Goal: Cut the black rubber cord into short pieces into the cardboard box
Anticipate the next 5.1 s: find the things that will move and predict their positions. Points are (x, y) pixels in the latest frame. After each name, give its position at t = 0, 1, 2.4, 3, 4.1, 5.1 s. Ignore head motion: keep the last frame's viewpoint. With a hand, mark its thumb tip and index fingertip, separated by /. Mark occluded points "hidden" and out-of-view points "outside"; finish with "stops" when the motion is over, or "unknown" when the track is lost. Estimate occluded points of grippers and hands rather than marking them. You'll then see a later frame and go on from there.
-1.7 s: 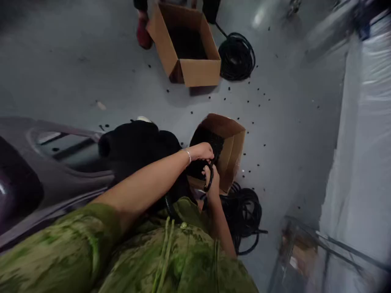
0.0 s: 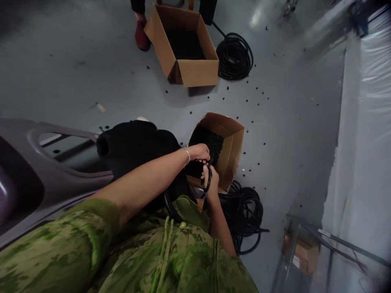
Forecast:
right hand: (205, 165)/(202, 165) (207, 171)/(205, 166) (205, 168)/(202, 169) (203, 170)/(202, 168) (202, 168)/(198, 175) (206, 168)/(204, 167)

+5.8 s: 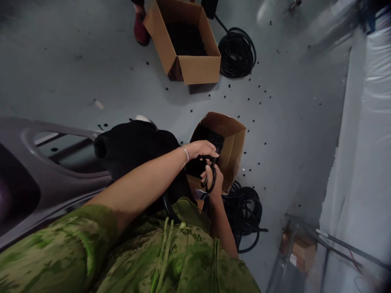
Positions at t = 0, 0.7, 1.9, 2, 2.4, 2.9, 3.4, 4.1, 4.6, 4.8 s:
black-handled scissors: (210, 173) (213, 174) (209, 199) (208, 198) (204, 194) (209, 195) (208, 186) (210, 183) (206, 186) (208, 186)
black rubber cord: (206, 157) (207, 156) (207, 169) (204, 168) (201, 172) (208, 175) (207, 165) (205, 168) stops
left hand: (222, 158)/(213, 156) (224, 157)/(214, 153) (213, 170)/(215, 168) (209, 170)/(211, 168) (206, 173)/(205, 176) (212, 175)/(212, 180) (210, 166)/(208, 171) (209, 166)/(210, 170) (206, 170)/(207, 174) (207, 170)/(207, 175)
right hand: (207, 165)/(205, 164) (213, 169)/(206, 170) (204, 199)/(203, 195) (203, 199)/(201, 194) (199, 196)/(200, 189) (204, 196)/(205, 189) (204, 186)/(204, 182) (205, 187)/(204, 185) stops

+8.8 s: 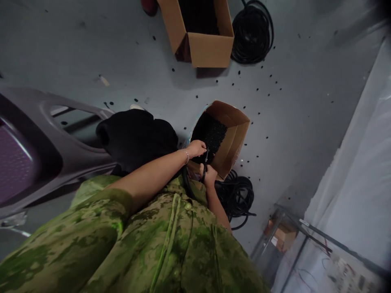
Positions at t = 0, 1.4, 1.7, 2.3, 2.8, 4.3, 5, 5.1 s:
black-handled scissors: (205, 165) (213, 167) (219, 164) (214, 170) stops
right hand: (201, 164)/(202, 171) (207, 171)/(209, 167) (215, 169)/(219, 163) (211, 173)/(215, 161) (211, 169)/(215, 161) (210, 167)/(208, 166) (209, 163)/(207, 161) (207, 164)/(206, 162)

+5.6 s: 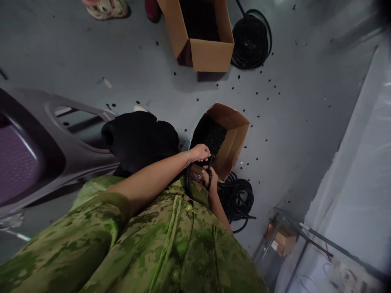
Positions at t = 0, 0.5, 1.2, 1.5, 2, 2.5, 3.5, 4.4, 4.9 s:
right hand: (201, 169)/(203, 167) (205, 166)/(206, 165) (205, 167)/(207, 165) (207, 166)/(209, 163) (204, 165)/(206, 163) (209, 167)/(210, 161) (210, 163)/(210, 157) stops

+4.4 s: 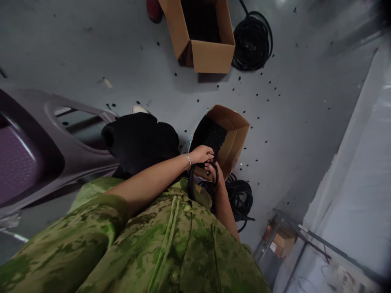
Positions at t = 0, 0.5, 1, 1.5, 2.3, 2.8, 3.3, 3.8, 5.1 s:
black rubber cord: (204, 164) (204, 163) (203, 163) (203, 163) (203, 163) (203, 163) (208, 157) (207, 149) (206, 160)
left hand: (213, 158)/(212, 159) (214, 158)/(213, 160) (214, 159)/(212, 160) (214, 161)/(211, 162) (213, 160)/(210, 162) (209, 159)/(210, 158) (214, 144)/(209, 139) (211, 134)/(213, 135) (213, 156)/(213, 159)
right hand: (209, 165)/(209, 160) (208, 165)/(208, 161) (206, 169)/(206, 166) (206, 167)/(206, 163) (206, 166)/(207, 162) (208, 164)/(208, 163) (213, 164)/(209, 161) (202, 170)/(203, 164) (210, 164)/(210, 157)

